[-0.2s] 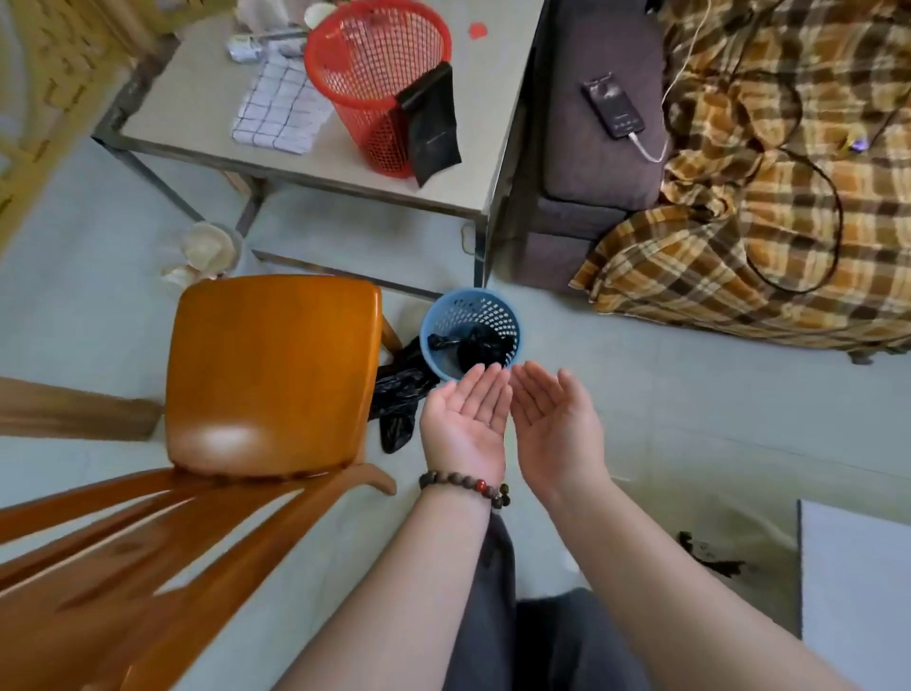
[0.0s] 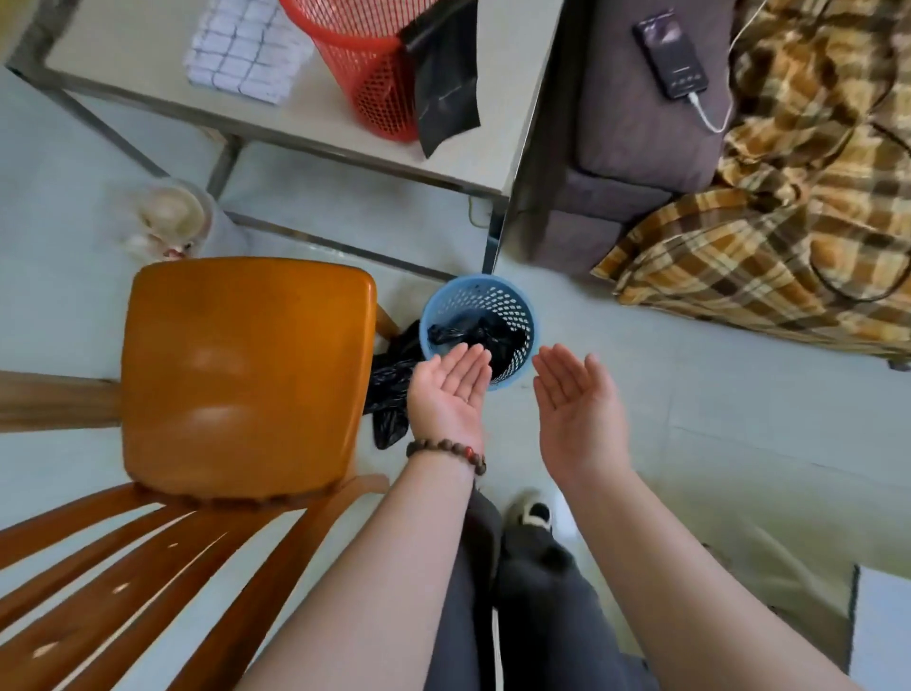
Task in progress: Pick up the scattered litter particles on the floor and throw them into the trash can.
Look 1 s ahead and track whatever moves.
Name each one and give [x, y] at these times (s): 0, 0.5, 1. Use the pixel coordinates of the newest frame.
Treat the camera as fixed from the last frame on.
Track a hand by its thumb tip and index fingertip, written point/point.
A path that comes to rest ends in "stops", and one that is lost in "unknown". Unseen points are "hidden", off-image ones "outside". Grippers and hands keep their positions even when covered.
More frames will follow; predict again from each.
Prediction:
left hand: [442, 361]/[472, 350] [461, 281]/[451, 296] [508, 272]/[498, 261]
right hand: [581, 358]/[547, 345] [577, 314]/[552, 312] [641, 273]/[602, 273]

